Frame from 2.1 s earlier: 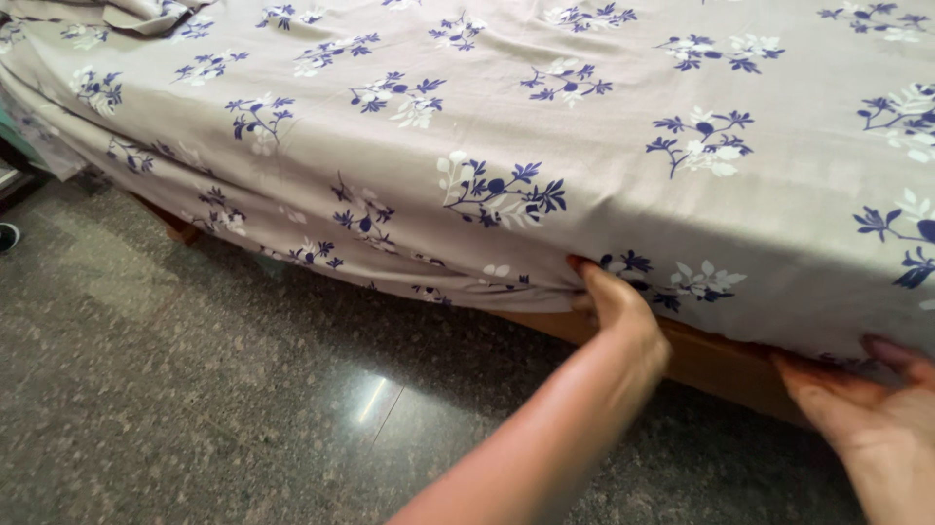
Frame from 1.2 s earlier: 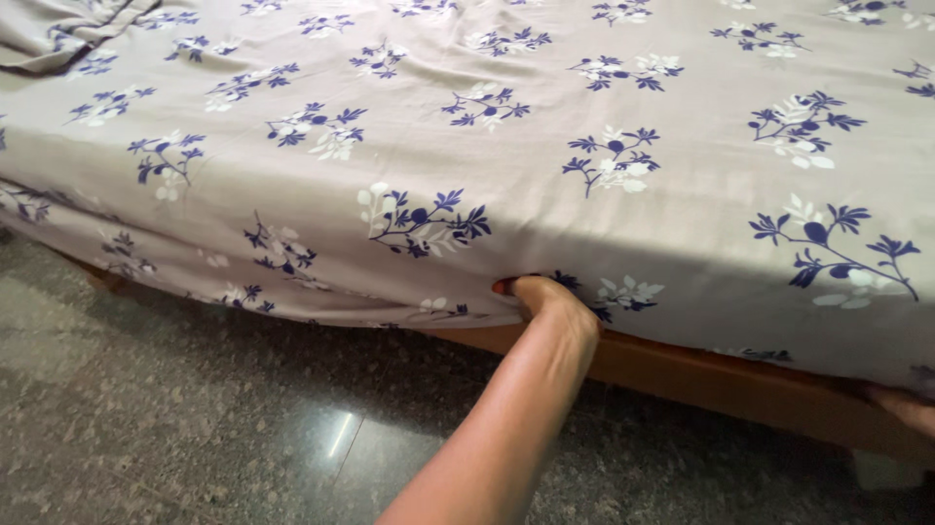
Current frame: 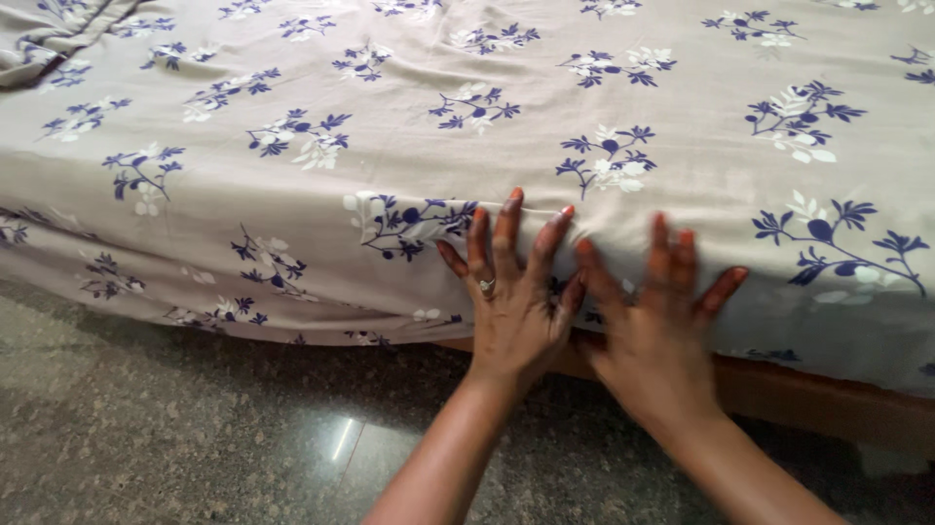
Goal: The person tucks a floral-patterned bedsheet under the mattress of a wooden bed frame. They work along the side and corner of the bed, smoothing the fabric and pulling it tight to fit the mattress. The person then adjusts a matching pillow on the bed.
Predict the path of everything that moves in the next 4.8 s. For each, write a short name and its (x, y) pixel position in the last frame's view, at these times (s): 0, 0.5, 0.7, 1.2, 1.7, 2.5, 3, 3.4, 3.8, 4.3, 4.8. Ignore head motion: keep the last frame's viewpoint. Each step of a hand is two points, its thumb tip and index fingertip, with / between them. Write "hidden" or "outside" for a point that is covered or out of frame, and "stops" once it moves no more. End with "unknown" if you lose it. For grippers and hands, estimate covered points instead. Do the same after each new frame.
grey floral bedsheet: (482, 168) (472, 168) (454, 166) (415, 173) (440, 176) (436, 169) (434, 171) (408, 180) (409, 165) (424, 166) (431, 173)
left hand: (577, 275)/(546, 212) (470, 288)/(427, 223) (410, 226)/(371, 181) (462, 287)/(446, 223) (460, 297)/(470, 271) (457, 303)/(474, 293) (462, 310)/(480, 304) (463, 313)/(470, 307) (466, 274)/(483, 282) (452, 283)/(447, 297) (459, 298)/(460, 310)
right hand: (587, 327)/(607, 252) (529, 300)/(491, 242) (462, 262)/(439, 198) (478, 294)/(458, 247) (515, 288)/(501, 282) (539, 315)/(513, 295) (472, 248)/(474, 193) (448, 239)/(470, 165) (444, 216)/(468, 171) (448, 221)/(471, 176) (471, 221)/(478, 192)

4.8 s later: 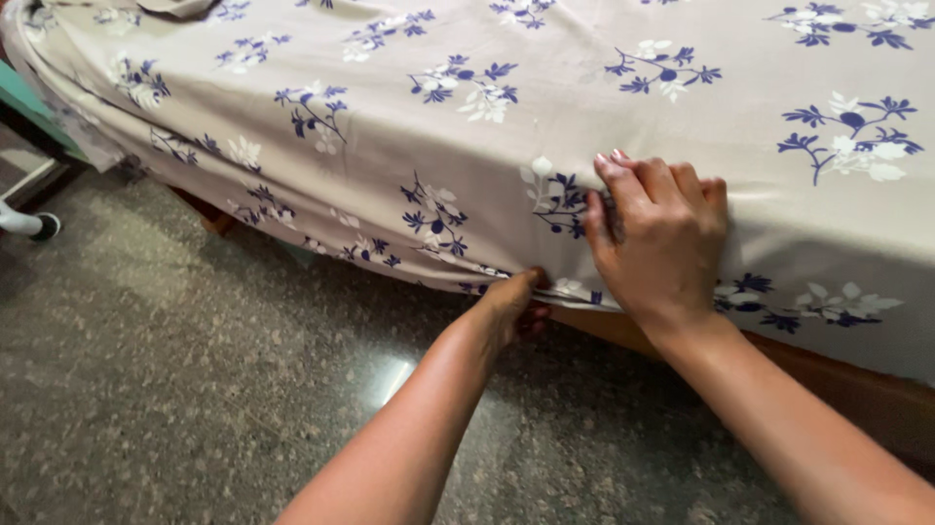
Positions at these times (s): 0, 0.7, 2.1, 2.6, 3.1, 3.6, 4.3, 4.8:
grey floral bedsheet: (541, 143) (515, 137) (487, 145) (477, 139) (472, 141) (492, 132) stops
left hand: (545, 278)/(544, 291) (550, 276)/(548, 282) (455, 223)/(495, 203) (478, 231)/(495, 247) (521, 272)/(484, 258) (534, 299)/(532, 265) (555, 309)/(536, 267) (552, 331)/(532, 264)
right hand: (594, 197)/(606, 165) (598, 208)/(603, 184) (571, 277)/(567, 278) (551, 276)/(545, 276) (543, 344)/(549, 277) (563, 320)/(567, 274) (570, 303)/(577, 295) (607, 347)/(617, 328)

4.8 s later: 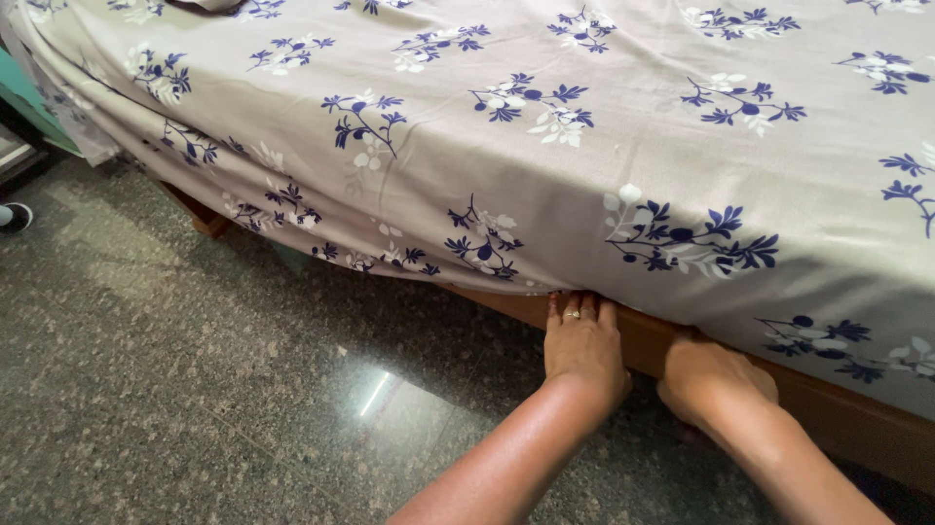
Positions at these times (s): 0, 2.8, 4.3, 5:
grey floral bedsheet: (558, 153) (519, 138) (462, 127) (476, 132)
left hand: (621, 368)/(598, 292) (490, 232)/(482, 236) (444, 225)/(455, 241) (458, 259)/(455, 264)

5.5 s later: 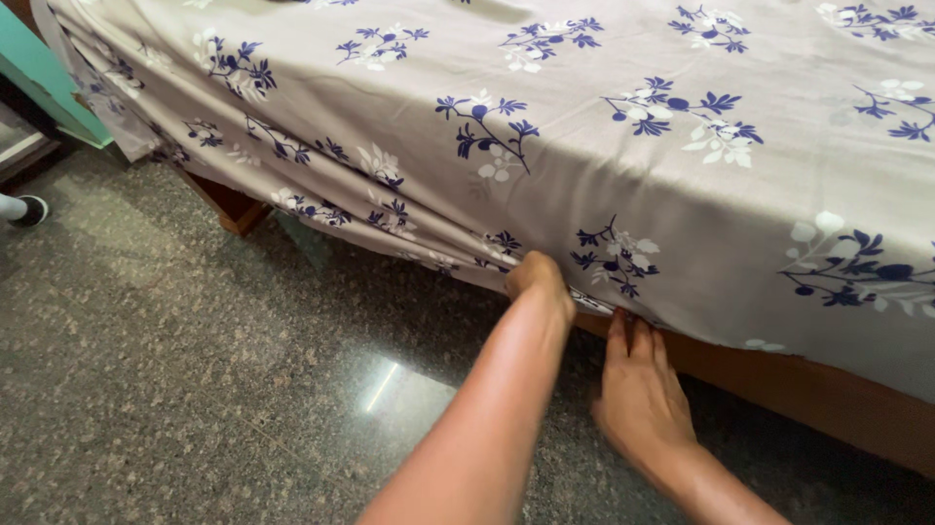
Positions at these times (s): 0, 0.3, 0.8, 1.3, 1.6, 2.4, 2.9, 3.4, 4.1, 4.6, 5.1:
left hand: (539, 261)/(538, 265) (548, 269)/(536, 265) (499, 228)/(522, 218) (480, 217)/(528, 248) (516, 244)/(549, 254) (462, 224)/(494, 221) (465, 192)/(507, 193) (427, 194)/(465, 217) (379, 185)/(439, 210) (356, 183)/(409, 208) (427, 171)/(390, 182)
right hand: (608, 388)/(624, 305) (616, 374)/(625, 293) (613, 355)/(626, 288) (581, 324)/(632, 294) (587, 327)/(630, 314) (567, 334)/(611, 303) (604, 179)/(611, 152) (577, 186)/(583, 126) (540, 186)/(550, 114) (540, 195)/(545, 115) (536, 183)/(540, 110)

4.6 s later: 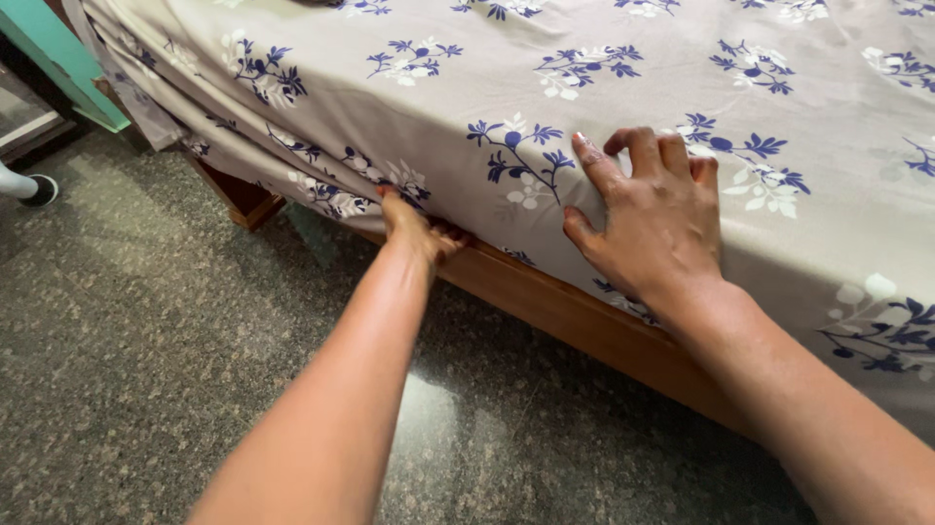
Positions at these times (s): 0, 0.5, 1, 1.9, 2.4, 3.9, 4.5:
grey floral bedsheet: (592, 160) (580, 160) (579, 159) (499, 138) (523, 103) (456, 124) (458, 118)
left hand: (378, 190)/(428, 216) (452, 182)/(412, 190) (461, 195)/(467, 110) (446, 131)/(441, 104) (453, 133)/(442, 107) (377, 183)/(378, 192) (351, 191)/(330, 196)
right hand: (571, 217)/(581, 138) (567, 205)/(577, 133) (562, 204)/(586, 138) (555, 187)/(602, 143) (485, 161)/(510, 126) (364, 190)/(337, 141) (392, 220)/(362, 175)

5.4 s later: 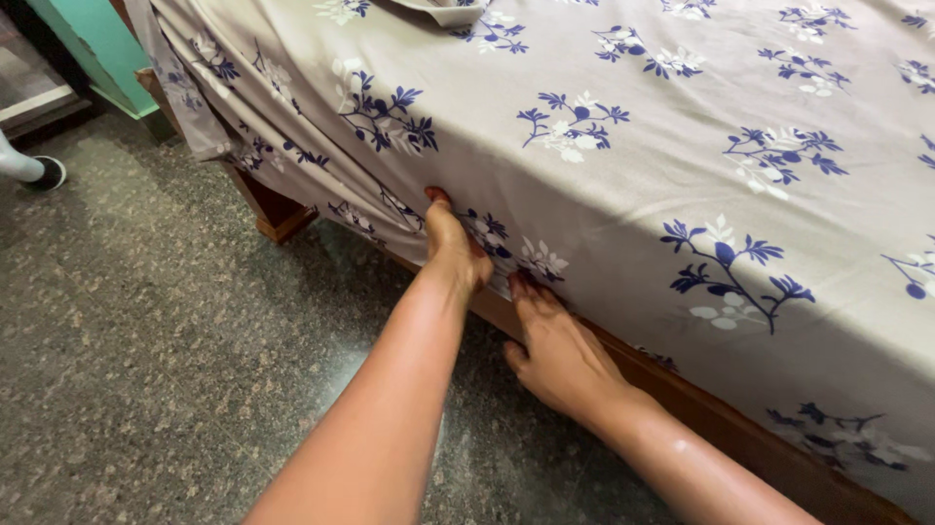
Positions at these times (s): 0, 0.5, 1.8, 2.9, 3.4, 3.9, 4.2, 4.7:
grey floral bedsheet: (621, 182) (616, 184) (620, 190) (614, 189) (595, 190) (575, 183) (574, 178) (563, 163)
left hand: (436, 186)/(476, 190) (459, 239)/(491, 254) (432, 198)/(485, 210) (364, 159)/(410, 189) (404, 202)/(438, 226) (410, 186)/(451, 223) (401, 182)/(437, 214) (407, 164)/(442, 145)
right hand: (508, 346)/(519, 274) (519, 348)/(517, 290) (511, 379)/(549, 301) (627, 149)/(665, 138) (670, 159)/(709, 154) (688, 146)/(728, 134) (554, 139)/(572, 103) (396, 148)/(393, 78)

